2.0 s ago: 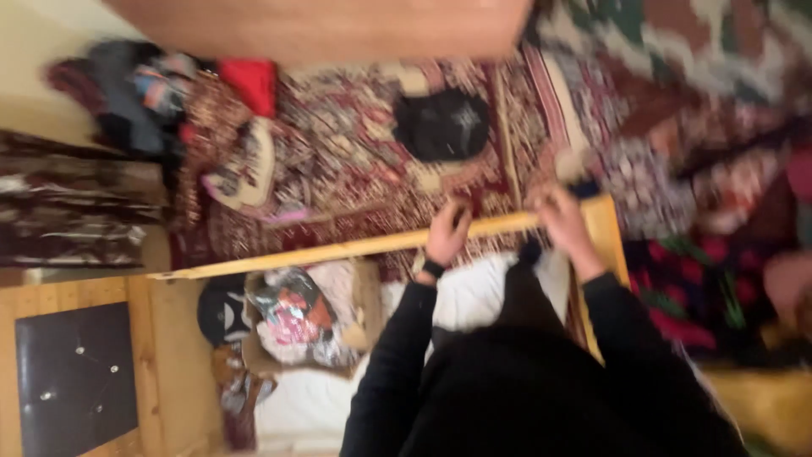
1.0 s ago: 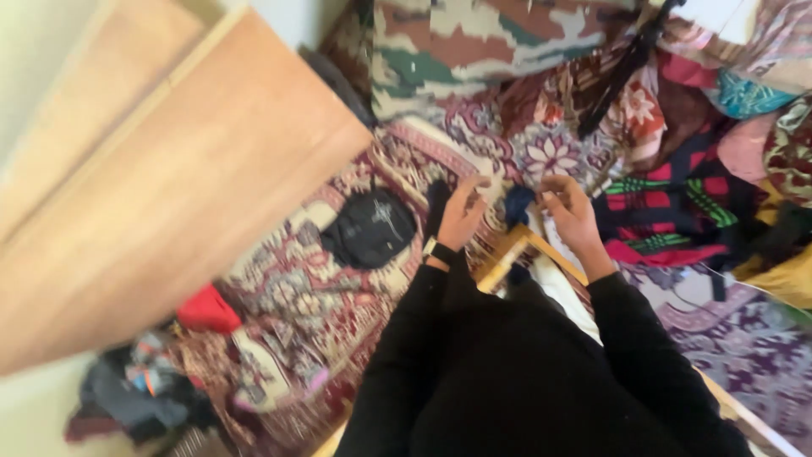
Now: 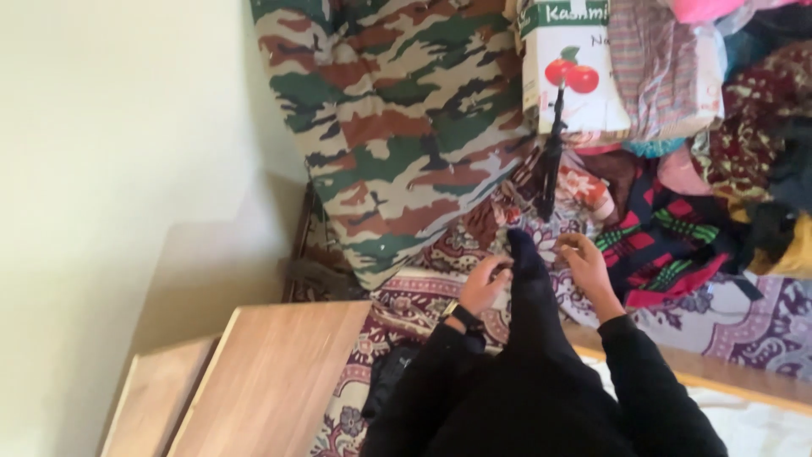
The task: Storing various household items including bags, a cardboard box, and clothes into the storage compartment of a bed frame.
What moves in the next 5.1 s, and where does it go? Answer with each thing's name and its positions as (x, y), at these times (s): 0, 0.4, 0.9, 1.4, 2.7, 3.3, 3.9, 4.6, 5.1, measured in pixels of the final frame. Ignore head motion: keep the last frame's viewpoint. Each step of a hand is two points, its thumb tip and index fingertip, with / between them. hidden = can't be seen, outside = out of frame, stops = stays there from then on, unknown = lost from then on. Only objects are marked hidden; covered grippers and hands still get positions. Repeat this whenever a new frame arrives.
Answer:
black folded tripod: (553, 152) (543, 169) (535, 145) (448, 217) (283, 209) (264, 217) stops
left hand: (507, 268)/(511, 258) (511, 197)/(510, 191) (529, 198)/(525, 197) (455, 243)/(450, 237) (271, 291)/(272, 285) (250, 273)/(252, 267) (290, 241)/(295, 234) (482, 210)/(490, 208) (614, 144)/(617, 141)
right hand: (564, 246)/(559, 236) (561, 118)/(565, 113) (537, 111)/(544, 117) (418, 180)/(414, 177) (195, 205)/(202, 201) (174, 215)/(170, 204) (277, 199)/(274, 193) (559, 212)/(560, 196) (681, 154)/(685, 138)

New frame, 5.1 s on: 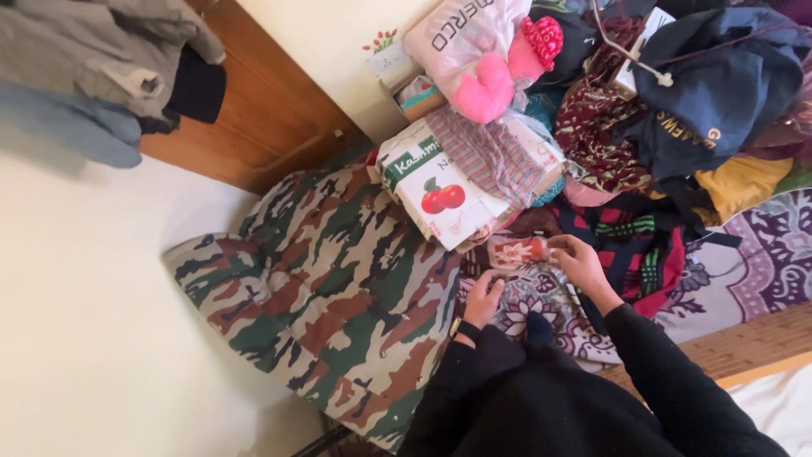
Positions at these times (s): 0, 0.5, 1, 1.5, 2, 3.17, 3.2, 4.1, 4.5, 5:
white IMERCO bag with pink plush toy: (480, 53) (480, 53) (480, 53) (484, 73) (490, 68) (555, 434) (566, 442) outside outside outside
left hand: (501, 278)/(504, 270) (502, 196)/(507, 192) (501, 111)/(504, 107) (514, 94)/(511, 98) (529, 91)/(528, 94) (677, 428)/outside (685, 435)/outside outside outside outside
right hand: (554, 254)/(547, 240) (575, 169)/(569, 159) (564, 98)/(558, 90) (500, 79)/(506, 65) (497, 63)/(504, 74) outside/(695, 450) outside outside outside outside

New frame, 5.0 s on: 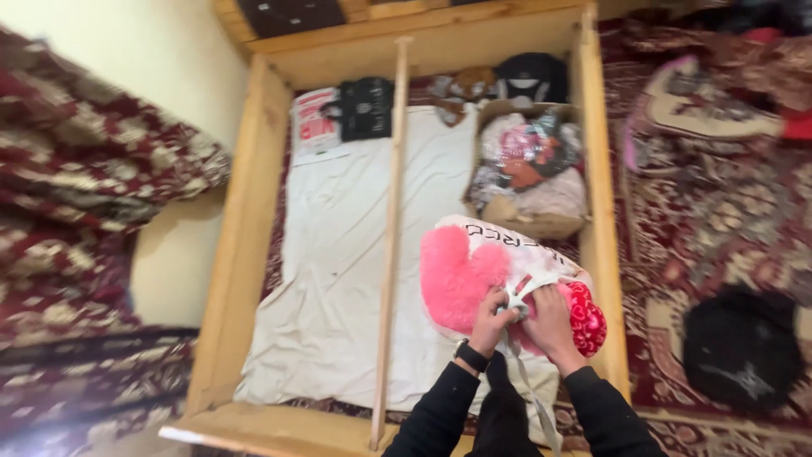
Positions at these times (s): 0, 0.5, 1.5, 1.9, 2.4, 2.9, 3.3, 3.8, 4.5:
white IMERCO bag with pink plush toy: (507, 282) (451, 260) (509, 91) (535, 87) (518, 94) (518, 94) (518, 94) (530, 90) (547, 46)
left hand: (516, 313)/(509, 313) (450, 267)/(442, 267) (500, 13)/(498, 30) (522, 20)/(524, 25) (503, 83)/(505, 90) (483, 83)/(489, 79) (482, 78)/(495, 63) (534, 98)/(549, 89) (501, 74)/(511, 74)
right hand: (523, 316)/(524, 284) (453, 275)/(444, 249) (497, 14)/(498, 23) (525, 17)/(526, 23) (505, 100)/(507, 108) (495, 94)/(507, 100) (506, 47)/(521, 67) (541, 108)/(554, 122) (518, 77)/(517, 80)

